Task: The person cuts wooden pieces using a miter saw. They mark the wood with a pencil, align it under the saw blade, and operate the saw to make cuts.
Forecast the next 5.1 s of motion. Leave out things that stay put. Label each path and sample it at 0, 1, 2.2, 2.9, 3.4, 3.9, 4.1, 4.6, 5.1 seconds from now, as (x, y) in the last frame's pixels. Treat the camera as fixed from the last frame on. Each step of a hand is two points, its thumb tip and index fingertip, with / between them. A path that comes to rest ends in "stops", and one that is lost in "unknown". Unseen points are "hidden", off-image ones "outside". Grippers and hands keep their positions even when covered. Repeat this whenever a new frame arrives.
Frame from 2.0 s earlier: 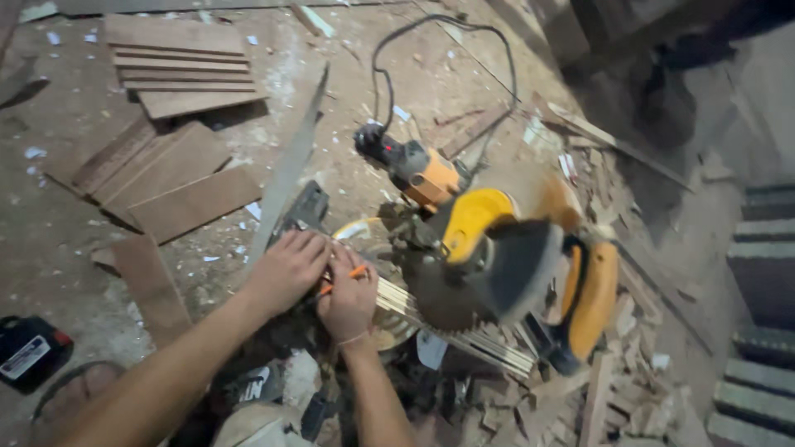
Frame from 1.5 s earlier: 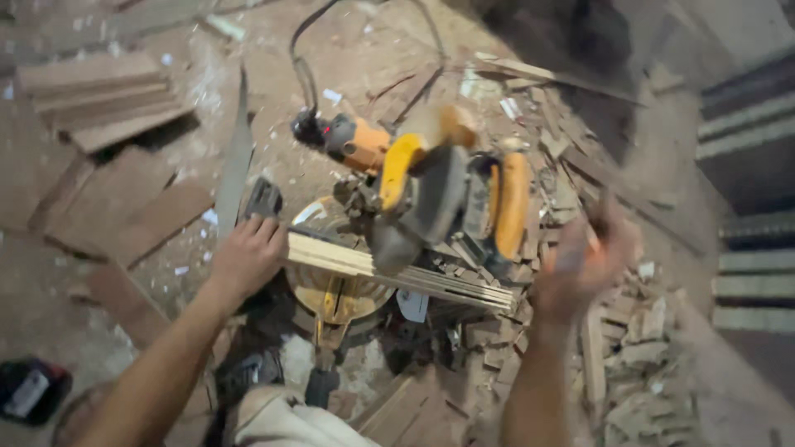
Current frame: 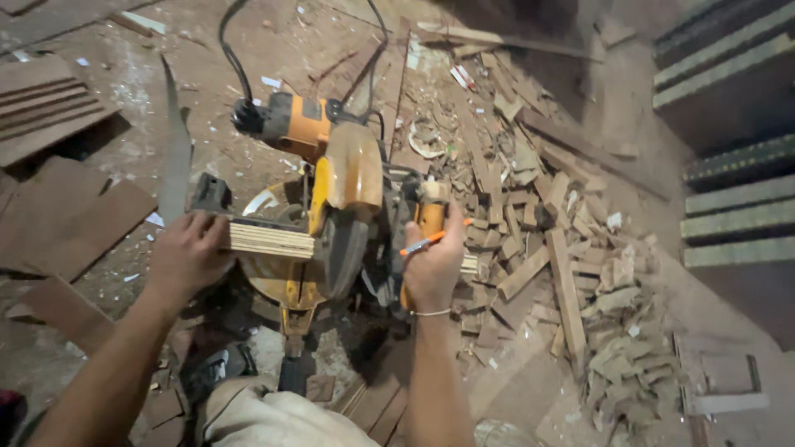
yellow and orange miter saw: (348, 199) (342, 204) (336, 217) (338, 220) (347, 208) (344, 207) (344, 210) (344, 206) (341, 205)
orange pencil: (432, 238) (440, 239) (441, 250) (444, 258) (468, 232) (464, 259) stops
left hand: (232, 254)/(224, 222) (228, 256)/(222, 225) (220, 261)/(224, 228) (224, 261)/(224, 231) (228, 259)/(227, 231) (225, 252)/(224, 221) (230, 262)/(225, 220) (235, 257)/(200, 228) (237, 261)/(203, 229)
right hand: (411, 224)/(448, 198) (413, 224)/(442, 201) (417, 230)/(427, 221) (419, 237)/(437, 226) (431, 217)/(427, 214) (427, 235)/(421, 227) (422, 236)/(417, 232) (427, 233)/(422, 224) (425, 232)/(423, 218)

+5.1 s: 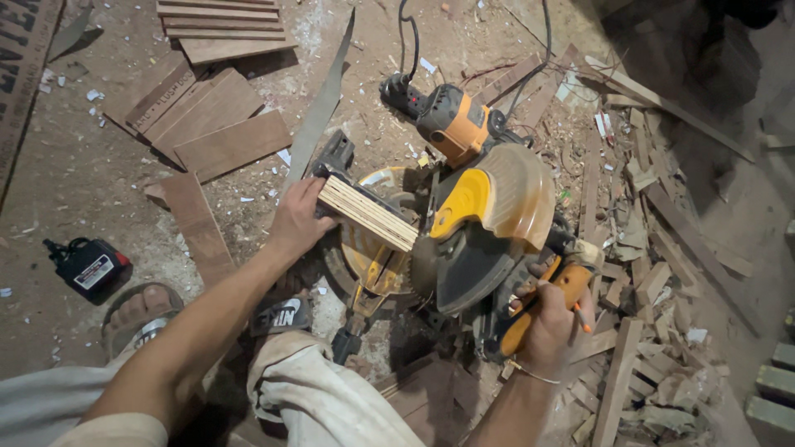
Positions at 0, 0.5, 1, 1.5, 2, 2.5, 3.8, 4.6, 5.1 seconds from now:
yellow and orange miter saw: (484, 223) (481, 224) (474, 227) (475, 227) (476, 216) (482, 212) (470, 217) (467, 212) (467, 224)
orange pencil: (581, 320) (574, 315) (578, 313) (572, 320) (555, 300) (565, 300) (566, 305) (570, 291) (566, 316)
left hand: (335, 221)/(321, 181) (333, 215)/(325, 170) (337, 212)/(349, 189) (334, 206)/(349, 186) (341, 211)/(349, 190) (339, 211)/(347, 187) (329, 207)/(347, 182) (334, 207)/(339, 192) (327, 213)/(344, 185)
right hand: (547, 281)/(546, 265) (540, 282)/(541, 267) (539, 276)/(526, 265) (533, 284)/(527, 276) (533, 261)/(533, 257) (539, 262)/(541, 257) (533, 268)/(529, 271) (532, 258)/(527, 262) (526, 279)/(521, 282)

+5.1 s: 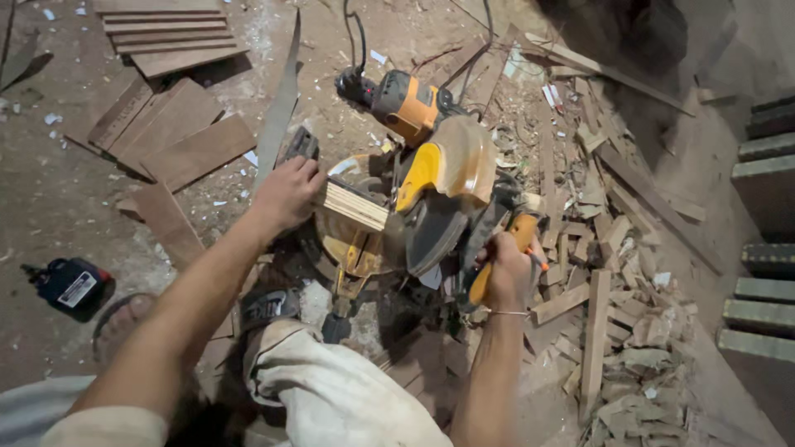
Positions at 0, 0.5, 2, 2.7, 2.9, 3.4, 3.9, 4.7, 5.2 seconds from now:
yellow and orange miter saw: (440, 192) (436, 195) (442, 194) (435, 199) (435, 198) (434, 201) (433, 203) stops
orange pencil: (539, 262) (535, 265) (541, 264) (526, 274) (524, 276) (522, 281) (520, 287) (515, 292) (512, 296)
right hand: (500, 234)/(496, 238) (499, 236)/(497, 237) (504, 234)/(501, 238) (494, 243)/(496, 242) (492, 245)/(492, 245) (491, 248)/(493, 246) (484, 251)/(487, 248) (482, 254)/(483, 252) (480, 255)/(481, 256)

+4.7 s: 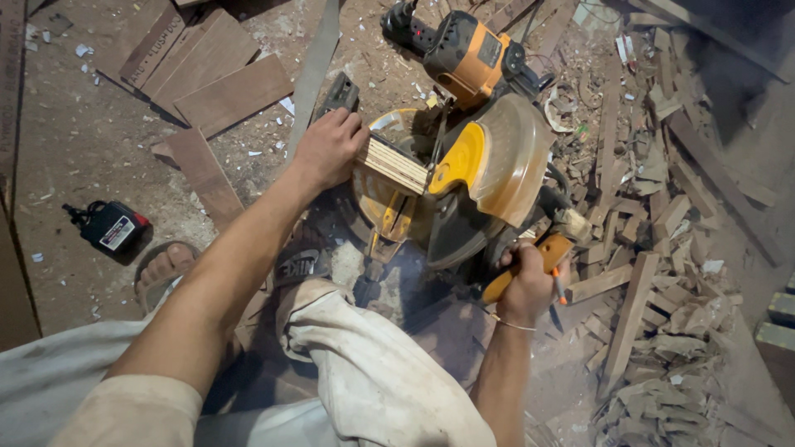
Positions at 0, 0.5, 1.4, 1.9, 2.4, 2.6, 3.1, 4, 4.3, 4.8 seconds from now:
yellow and orange miter saw: (476, 181) (475, 182) (474, 185) (470, 188) (469, 187) (469, 188) (465, 188) stops
orange pencil: (559, 292) (554, 295) (562, 288) (557, 291) (553, 291) (552, 293) (543, 298) (535, 299) (532, 299) (529, 301)
right hand: (528, 244)/(529, 242) (525, 245)/(525, 245) (530, 238)/(535, 236) (531, 240)/(526, 245) (528, 241)/(519, 250) (524, 243)/(517, 250) (519, 248)/(515, 253) (514, 249)/(513, 250) stops

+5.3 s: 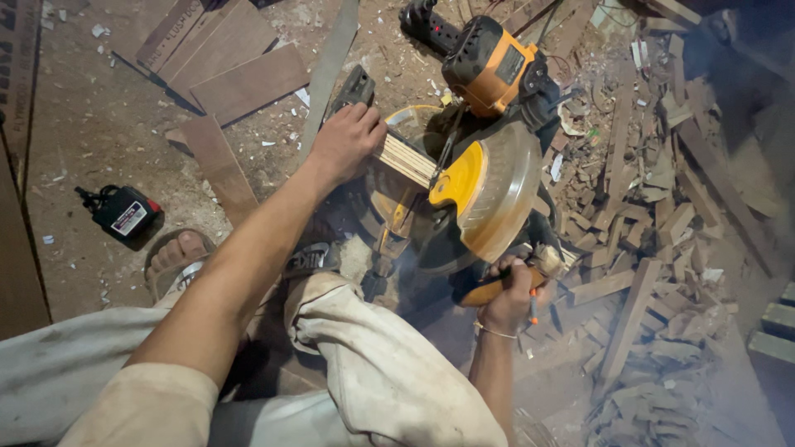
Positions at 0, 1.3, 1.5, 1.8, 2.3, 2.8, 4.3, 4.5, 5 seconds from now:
yellow and orange miter saw: (473, 195) (472, 196) (471, 196) (468, 197) (466, 197) (459, 195) (575, 118) (618, 87) (657, 161)
orange pencil: (532, 310) (526, 312) (525, 311) (522, 312) (517, 315) (508, 310) hidden hidden (754, 298)
stack of long plywood strips: (424, 171) (423, 170) (422, 170) (422, 170) (421, 170) (419, 166) (544, 248) stops
bundle of short plywood pieces: hidden hidden hidden hidden hidden hidden (358, 137) (337, 128) (365, 141)
left hand: (368, 145)/(378, 127) (362, 147)/(377, 128) (366, 144)/(377, 127) (365, 146)/(377, 129) (367, 149)/(378, 129) (369, 145)/(377, 126) (339, 156)/(321, 124) (324, 165)/(302, 139) (352, 190)/(306, 159)
right hand: (517, 262)/(517, 260) (512, 263)/(515, 257) (511, 263)/(514, 257) (508, 263)/(511, 258) (506, 266)/(509, 261) (496, 263)/(499, 259) (735, 129)/(710, 133) (782, 91)/(730, 110) (743, 231)/outside

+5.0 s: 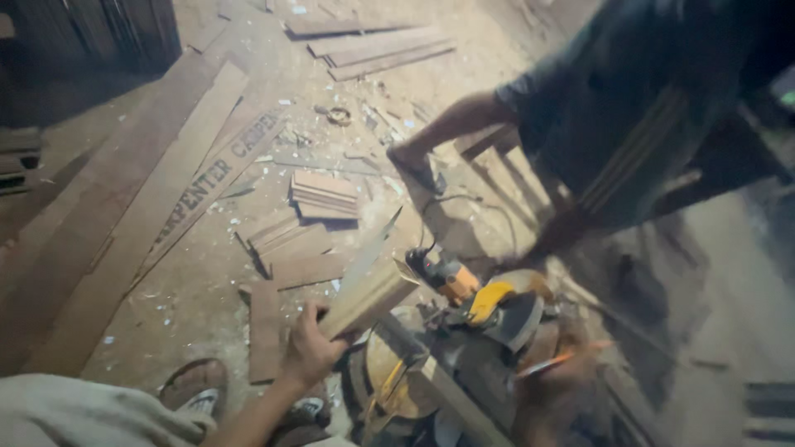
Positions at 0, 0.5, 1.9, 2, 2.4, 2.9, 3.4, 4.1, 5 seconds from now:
orange pencil: (562, 359) (422, 343) hidden hidden hidden hidden hidden (423, 417) (418, 394)
stack of long plywood strips: (466, 407) (466, 407) (466, 407) (466, 407) (466, 407) (466, 407) (466, 407) (469, 383) (424, 388)
bundle of short plywood pieces: (366, 302) (415, 321) (401, 341) (401, 341) (400, 335) (306, 308) (326, 207) (297, 197) (297, 197)
short plywood piece with printed letters: hidden hidden hidden hidden hidden (403, 356) (396, 351) (300, 343) (293, 314)
left hand: (352, 332)/(328, 308) (392, 361)/(374, 330) (388, 360)/(368, 341) (386, 358)/(369, 340) (394, 365)/(377, 335) (317, 320)/(286, 312) (338, 230)/(317, 190) (290, 346)/(285, 331) (273, 312)/(269, 304)
right hand: (540, 320)/(593, 312) (403, 325)/(412, 306) (400, 338)/(397, 318) (401, 338)/(395, 318) (405, 332)/(398, 316) (408, 334)/(391, 325) (391, 340)/(392, 329) (416, 394)/(432, 387) (400, 399)/(405, 373)

